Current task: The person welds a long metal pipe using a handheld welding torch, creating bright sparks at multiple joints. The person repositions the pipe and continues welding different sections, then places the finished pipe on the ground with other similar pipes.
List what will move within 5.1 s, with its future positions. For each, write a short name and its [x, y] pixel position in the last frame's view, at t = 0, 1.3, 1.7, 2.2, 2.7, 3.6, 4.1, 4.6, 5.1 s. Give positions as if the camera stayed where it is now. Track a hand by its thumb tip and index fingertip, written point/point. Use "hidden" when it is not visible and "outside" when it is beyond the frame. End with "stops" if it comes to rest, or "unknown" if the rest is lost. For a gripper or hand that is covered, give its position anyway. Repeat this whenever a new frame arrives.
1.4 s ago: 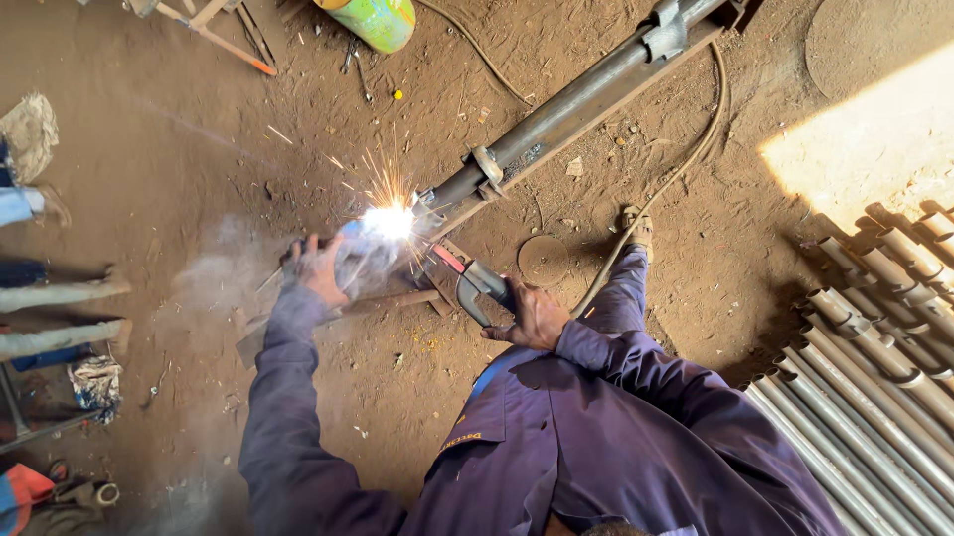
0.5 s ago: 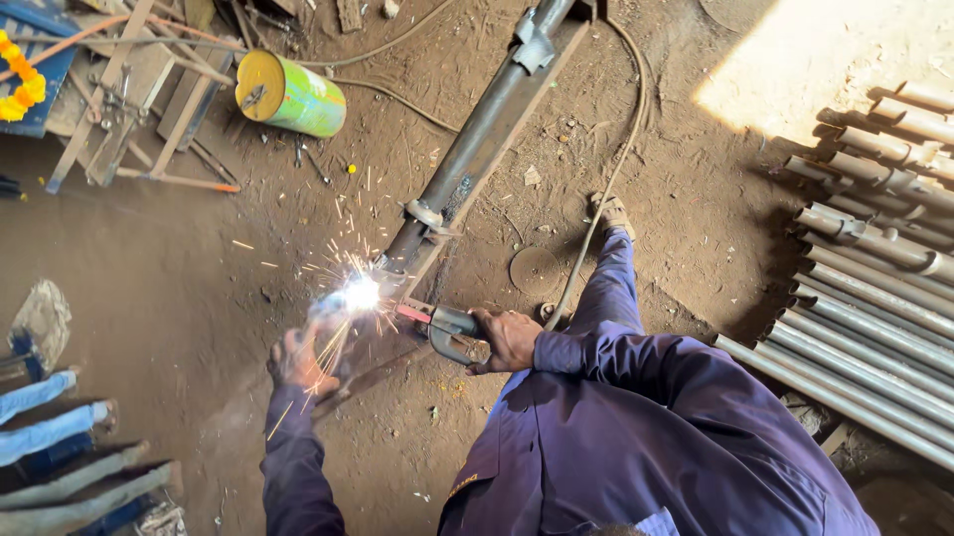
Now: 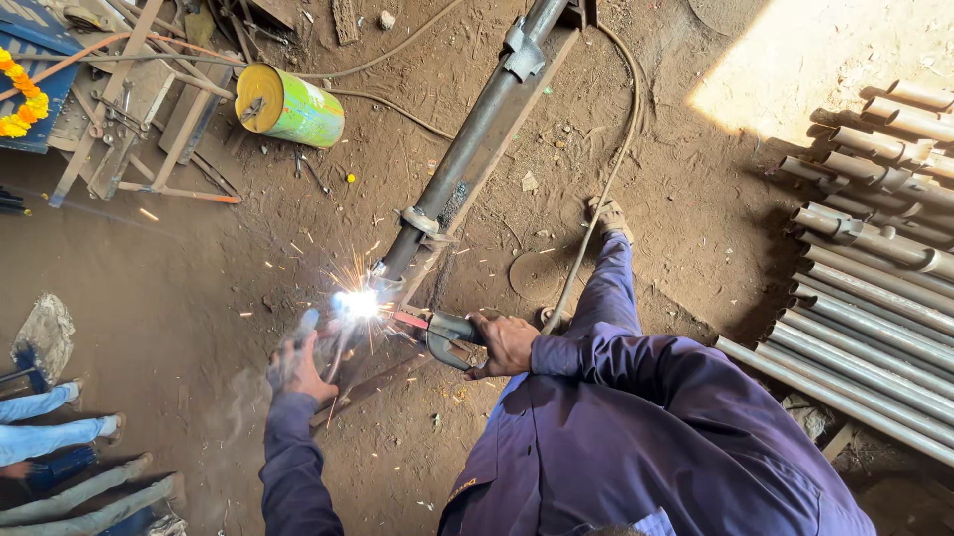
welding torch with red tip and cable: [452, 328] [457, 328] [458, 326] [531, 282] [565, 308] [606, 304] [531, 373] [465, 412] [432, 399]
red-handled pliers: [334, 339] [345, 342] [344, 343] [370, 330] [390, 325] [464, 371] [359, 353] [353, 364] [358, 364]
left hand: [334, 392]/[310, 330] [338, 395]/[314, 333] [339, 394]/[317, 332] [376, 370]/[372, 344] [414, 379]/[399, 368] [492, 396]/[488, 396] [392, 371]/[345, 368] [379, 387]/[338, 381] [371, 401]/[338, 397]
right hand: [468, 383]/[474, 317] [472, 382]/[480, 321] [473, 380]/[478, 321] [541, 328]/[541, 284] [573, 350]/[577, 318] [620, 342]/[627, 327] [540, 409]/[539, 391] [480, 454]/[484, 416] [458, 434]/[450, 396]

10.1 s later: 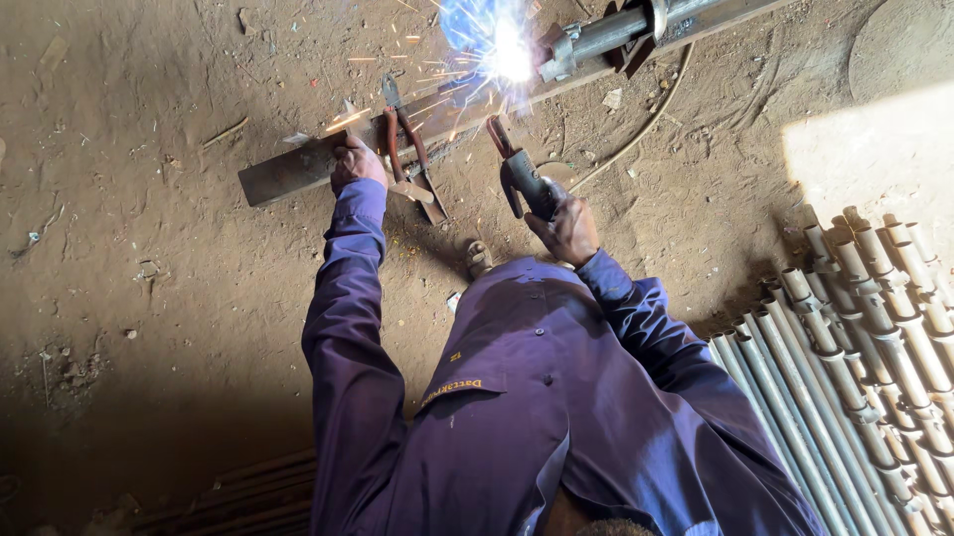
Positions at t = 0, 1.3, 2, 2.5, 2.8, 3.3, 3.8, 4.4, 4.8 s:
welding torch with red tip and cable: [522, 173] [522, 231] [657, 198] [896, 306] [859, 292] [929, 232] outside outside outside
left hand: [359, 146]/[351, 143] [370, 168]/[352, 148] [646, 270]/[661, 241] [701, 184]/[697, 174] [758, 153]/[753, 140] [920, 87]/[909, 69] outside outside outside
right hand: [526, 220]/[539, 189] [529, 273]/[545, 234] [715, 244]/[721, 221] outside outside outside outside outside outside

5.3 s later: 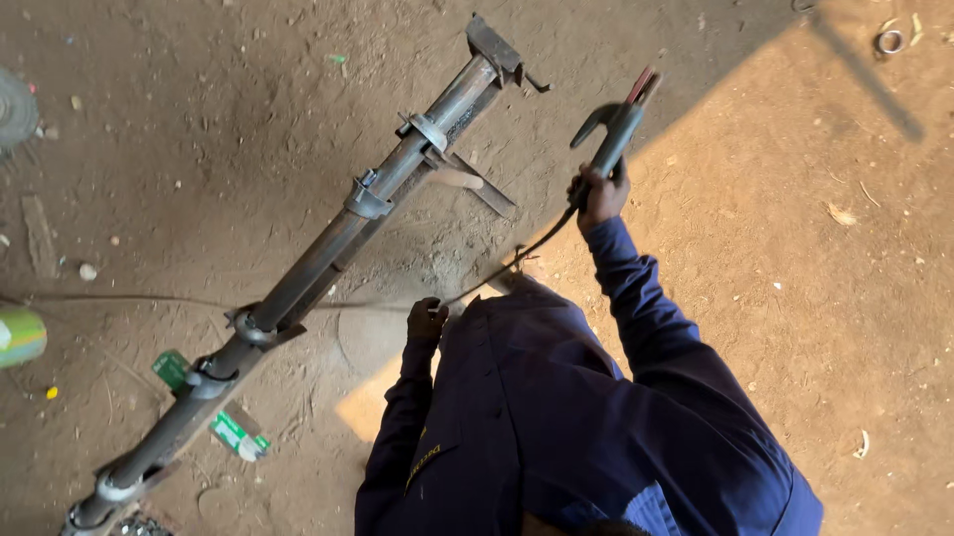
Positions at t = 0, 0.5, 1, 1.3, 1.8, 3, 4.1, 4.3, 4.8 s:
long metal pipe with collars: [268, 320] [268, 320] [268, 320] [268, 320] [268, 320] [238, 401] [232, 417] [246, 418] [354, 402]
welding torch with red tip and cable: [616, 134] [561, 90] [533, 101] stops
left hand: [454, 295]/[442, 286] [466, 385]/[450, 390] [419, 383]/[406, 384] [409, 449]/[400, 454] [328, 495]/[332, 497] outside [66, 466]/[81, 455] [50, 485]/[63, 472] [107, 524]/[105, 506]
right hand: [582, 162]/[601, 138] [530, 131]/[535, 97] [487, 230]/[486, 219] [409, 354]/[408, 340] [280, 396]/[278, 389] [203, 377]/[208, 374] [97, 507]/[105, 477] [174, 496]/[178, 468] [445, 462]/[448, 438]

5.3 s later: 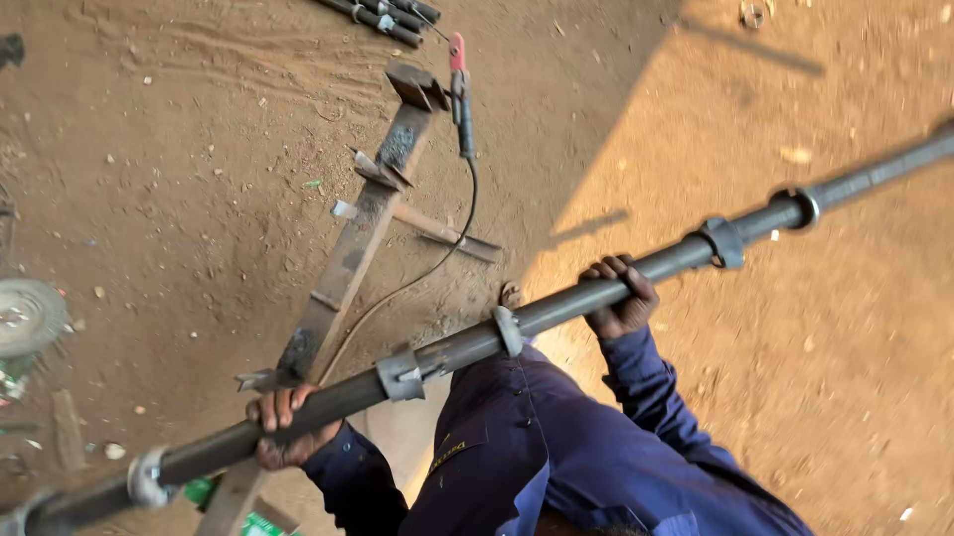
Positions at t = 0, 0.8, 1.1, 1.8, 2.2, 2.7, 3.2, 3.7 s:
long metal pipe with collars: [455, 353] [597, 66] [622, 11] outside outside outside outside outside
left hand: [259, 442]/[257, 421] [535, 15]/[526, 12] outside outside outside outside outside outside
right hand: [631, 277]/[631, 267] outside/[877, 3] outside outside outside outside outside outside

